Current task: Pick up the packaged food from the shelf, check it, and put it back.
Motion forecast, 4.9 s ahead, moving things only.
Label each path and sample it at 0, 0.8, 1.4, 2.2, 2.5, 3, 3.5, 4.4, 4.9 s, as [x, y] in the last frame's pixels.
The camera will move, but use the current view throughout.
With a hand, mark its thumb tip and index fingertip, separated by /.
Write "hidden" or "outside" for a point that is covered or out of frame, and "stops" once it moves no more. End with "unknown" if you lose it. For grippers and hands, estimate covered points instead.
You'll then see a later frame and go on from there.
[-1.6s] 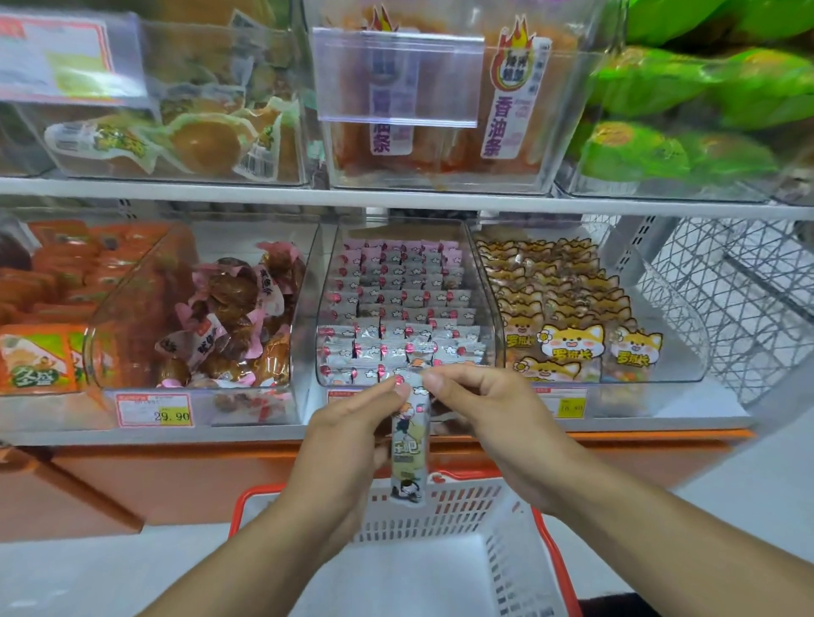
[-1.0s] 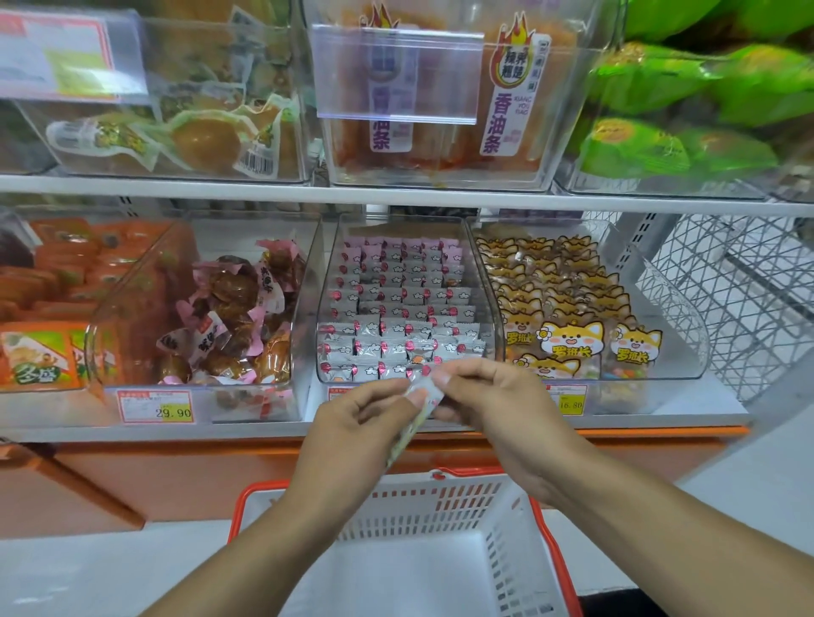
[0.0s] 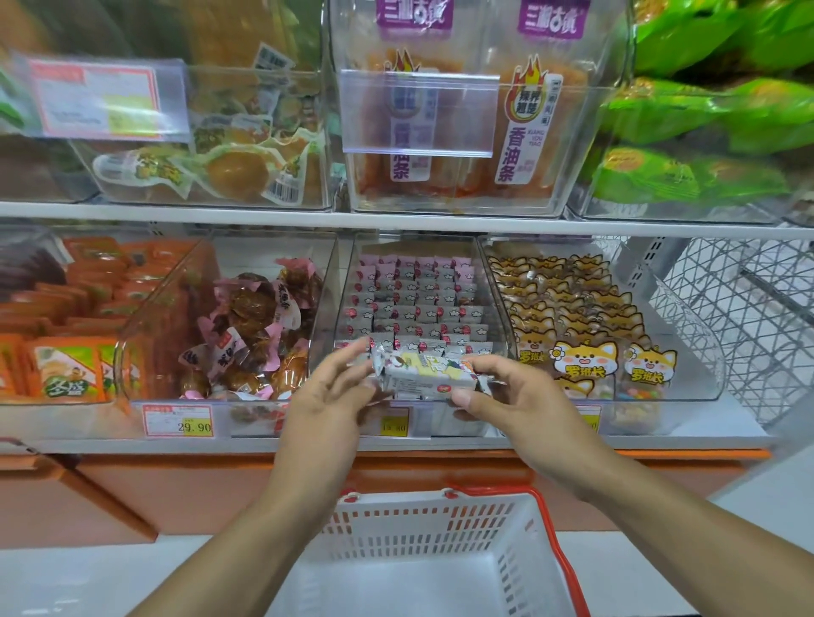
small silver and yellow snack packet: [426, 370] [426, 394] [478, 287] [452, 274] [464, 308] [444, 396] [455, 406] [446, 390] [426, 394]
left hand: [373, 379]/[378, 337] [387, 359]/[398, 399] [449, 420]/[439, 354] [436, 416]/[436, 372] [393, 350]/[384, 336] [449, 443]/[430, 419] [448, 451]/[430, 428] [427, 410]/[418, 370] [376, 369]/[386, 389]
right hand: [453, 390]/[455, 361] [455, 388]/[450, 360] [493, 299]/[484, 271] [476, 263]/[464, 269] [508, 300]/[499, 299] [471, 363]/[462, 359] [482, 363]/[471, 364] [474, 352]/[472, 385] [440, 414]/[434, 359]

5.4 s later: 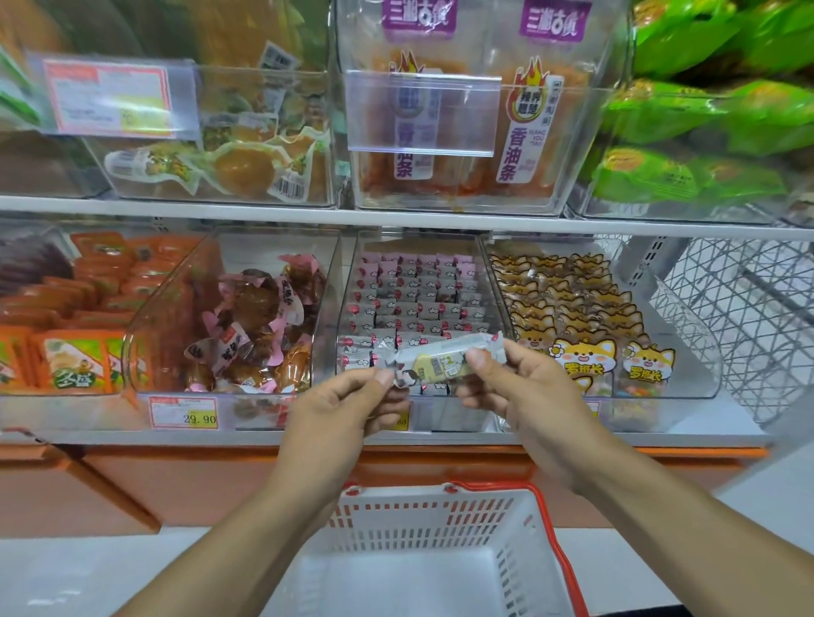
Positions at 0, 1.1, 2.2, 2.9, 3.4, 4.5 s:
small silver and yellow snack packet: [443, 361] [450, 301] [426, 357] [441, 406] [439, 378] [426, 375]
left hand: [389, 375]/[398, 372] [431, 407]/[428, 375] [394, 351]/[391, 346] [437, 441]/[426, 418] [387, 394]/[396, 400] [365, 380]/[380, 377]
right hand: [471, 355]/[466, 345] [466, 304]/[449, 295] [466, 324]/[459, 332] [451, 366]/[449, 348] [457, 383]/[454, 327] [453, 382]/[447, 355]

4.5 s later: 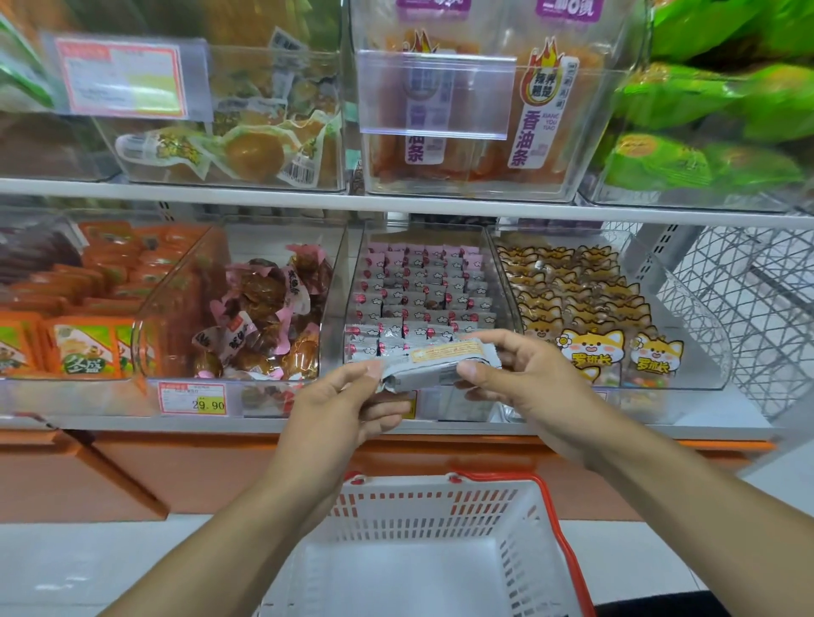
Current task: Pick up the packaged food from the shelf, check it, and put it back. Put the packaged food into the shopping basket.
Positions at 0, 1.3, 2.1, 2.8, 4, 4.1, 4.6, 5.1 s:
small silver and yellow snack packet: [435, 363] [428, 352] [443, 266] [430, 285] [411, 421] [419, 431] [375, 538] [357, 605]
left hand: [373, 367]/[389, 365] [368, 356]/[380, 372] [437, 408]/[425, 344] [430, 408]/[423, 351] [414, 381]/[417, 381] [397, 380]/[409, 386] [333, 523]/[345, 511] outside/[343, 611]
right hand: [463, 369]/[456, 343] [476, 346]/[471, 348] [453, 274]/[453, 259] [439, 281]/[426, 284] [436, 379]/[431, 360] [437, 386]/[438, 364] [369, 540]/[385, 537] [374, 606]/[373, 607]

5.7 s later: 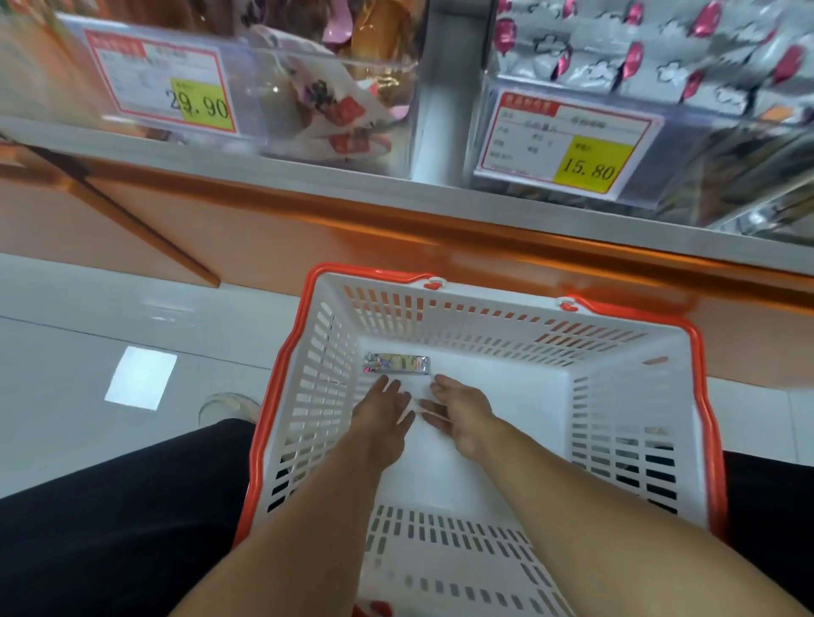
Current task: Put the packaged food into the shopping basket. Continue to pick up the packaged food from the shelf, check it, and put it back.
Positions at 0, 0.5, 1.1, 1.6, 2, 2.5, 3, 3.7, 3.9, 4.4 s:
small silver and yellow snack packet: hidden hidden hidden hidden hidden outside outside outside [787, 17] outside
left hand: [390, 398]/[390, 381] [452, 319]/[461, 313] [661, 56]/outside [684, 29]/outside [718, 68]/outside [685, 10]/outside outside outside/[566, 5] [596, 10]/[575, 51] [732, 108]/outside
right hand: [433, 390]/[432, 379] [520, 342]/[492, 339] outside outside outside outside outside outside outside outside

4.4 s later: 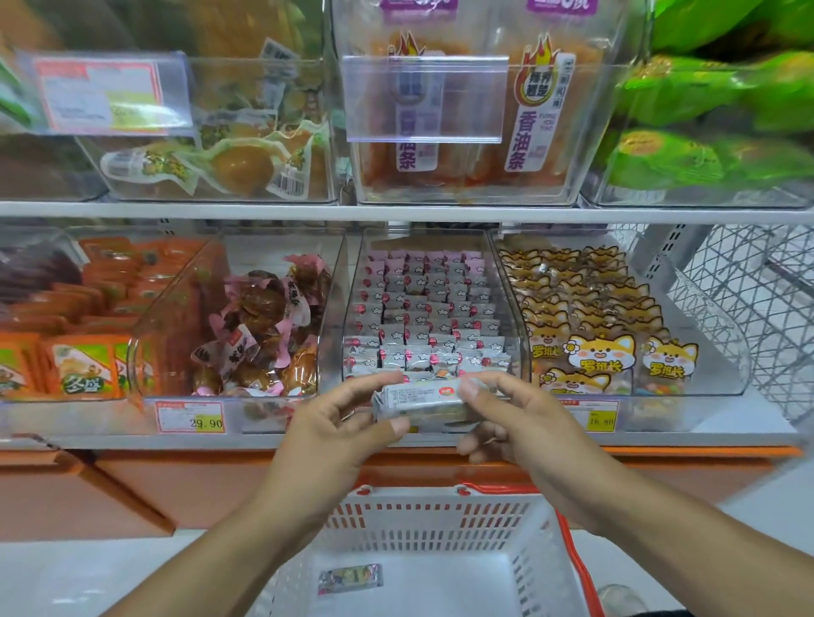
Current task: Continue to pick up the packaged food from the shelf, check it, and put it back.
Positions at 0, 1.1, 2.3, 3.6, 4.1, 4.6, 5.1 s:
small silver and yellow snack packet: [430, 397] [436, 361] hidden [410, 378] [433, 405] [392, 414] [411, 412]
left hand: [410, 421]/[405, 371] [401, 369]/[391, 363] [407, 412]/[402, 348] [342, 388]/[360, 380] [378, 435]/[393, 440] [358, 374]/[371, 379] [356, 381]/[376, 371]
right hand: [463, 384]/[444, 384] [481, 340]/[478, 347] [378, 291]/[372, 296] [481, 374]/[460, 367] [480, 372]/[458, 372] [435, 442]/[431, 444] [432, 434]/[434, 402]

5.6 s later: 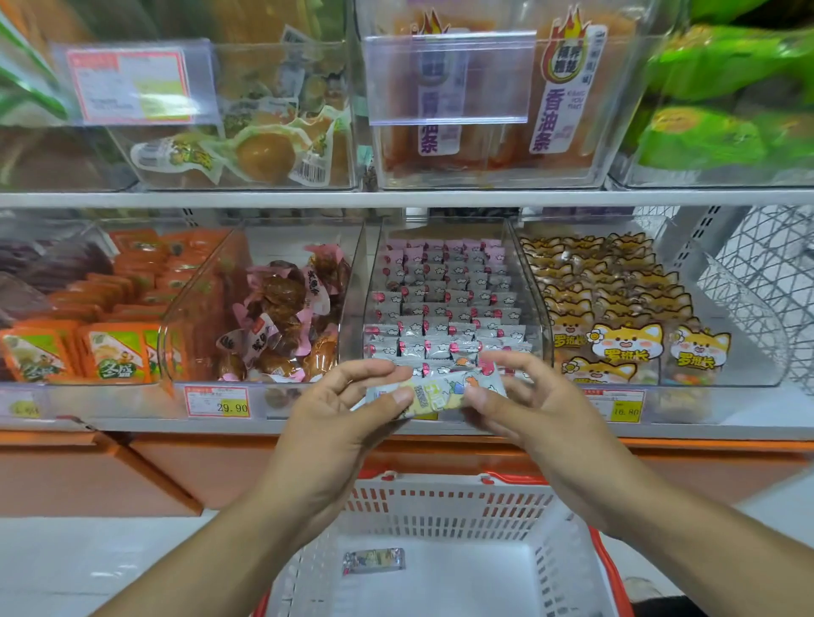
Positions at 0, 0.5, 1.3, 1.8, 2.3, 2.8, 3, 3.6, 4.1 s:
small silver and yellow snack packet: [436, 393] [449, 366] [408, 264] [410, 253] [412, 242] [425, 344] [432, 361] [451, 364] [436, 375]
left hand: [404, 396]/[392, 367] [386, 366]/[400, 357] [420, 403]/[408, 333] [419, 403]/[412, 338] [384, 342]/[369, 317] [365, 364]/[380, 361] [365, 375]/[376, 374] [390, 369]/[393, 369] [379, 366]/[397, 365]
right hand: [468, 390]/[473, 352] [496, 357]/[496, 352] [396, 263]/[392, 257] [401, 270]/[392, 281] [448, 230]/[447, 234] [485, 341]/[468, 339] [495, 362]/[479, 358] [506, 372]/[497, 362] [462, 399]/[471, 357]

